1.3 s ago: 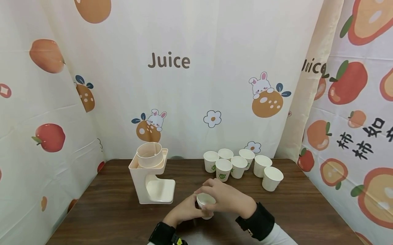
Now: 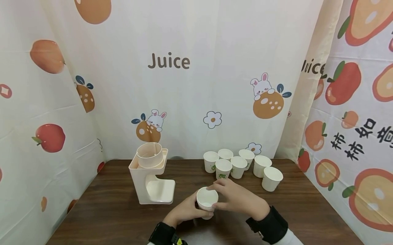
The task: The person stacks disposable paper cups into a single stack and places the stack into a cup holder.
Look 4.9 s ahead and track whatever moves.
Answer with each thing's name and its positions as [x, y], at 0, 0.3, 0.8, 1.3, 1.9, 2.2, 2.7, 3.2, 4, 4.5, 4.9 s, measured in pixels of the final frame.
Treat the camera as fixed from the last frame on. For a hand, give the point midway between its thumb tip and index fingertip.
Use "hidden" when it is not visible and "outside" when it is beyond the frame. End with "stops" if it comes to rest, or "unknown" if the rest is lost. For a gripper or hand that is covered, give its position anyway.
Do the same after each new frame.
right hand: [211, 200] [221, 195] [235, 191] [251, 182] [264, 177] [266, 176] [266, 175] [266, 175] [266, 177] [264, 175] [262, 173]

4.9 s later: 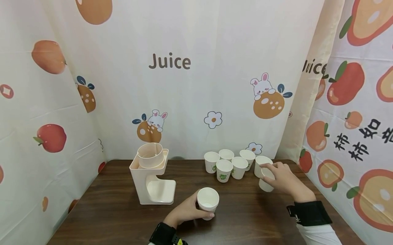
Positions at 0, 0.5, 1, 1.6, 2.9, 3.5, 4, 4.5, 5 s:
white paper cup: [266, 180] [261, 180] [251, 180] [241, 182] [212, 189] [209, 192] [207, 198] stops
right hand: [263, 173] [256, 173] [246, 174] [235, 176] [206, 188] [201, 192] [200, 198] [200, 203] [200, 204]

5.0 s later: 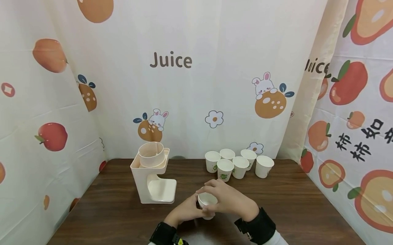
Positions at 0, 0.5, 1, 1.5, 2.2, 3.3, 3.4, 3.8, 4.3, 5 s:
white paper cup with green logo: [225, 170] [225, 170] [225, 170] [225, 170] [225, 170] [222, 172] [222, 172] [222, 172] [222, 174] [222, 178]
right hand: [201, 203] [201, 203] [205, 196] [210, 187] [218, 176] [218, 165] [218, 166] [218, 166] [218, 167] [217, 172]

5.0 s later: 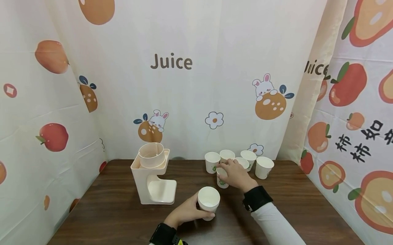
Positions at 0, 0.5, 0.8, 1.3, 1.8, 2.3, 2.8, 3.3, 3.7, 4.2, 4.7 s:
white paper cup with green logo: [222, 178] [223, 181] [223, 183] [223, 184] [223, 185] [224, 184] [224, 182] [223, 181] [222, 182] [216, 185] [211, 193]
right hand: [217, 172] [218, 176] [218, 178] [217, 180] [216, 181] [218, 179] [219, 177] [218, 176] [216, 176] [210, 182] [203, 190]

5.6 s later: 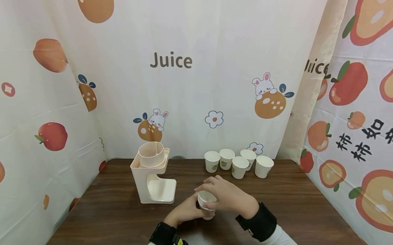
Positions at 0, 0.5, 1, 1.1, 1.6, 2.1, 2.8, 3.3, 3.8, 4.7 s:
right hand: [199, 200] [199, 202] [199, 202] [199, 202] [202, 195] [208, 186] [211, 176] [208, 170] [208, 162] [204, 156]

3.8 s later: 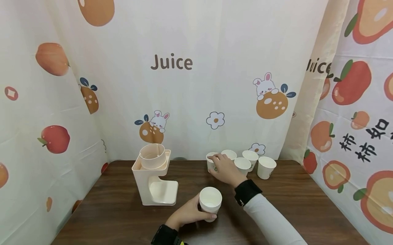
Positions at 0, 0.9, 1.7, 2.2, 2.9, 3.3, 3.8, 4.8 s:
white paper cup with green logo: [211, 163] [211, 164] [211, 165] [211, 167] [211, 171] [214, 173] [217, 178] [218, 179]
right hand: [209, 163] [206, 158] [205, 160] [205, 162] [206, 165] [207, 168] [210, 172] [212, 176]

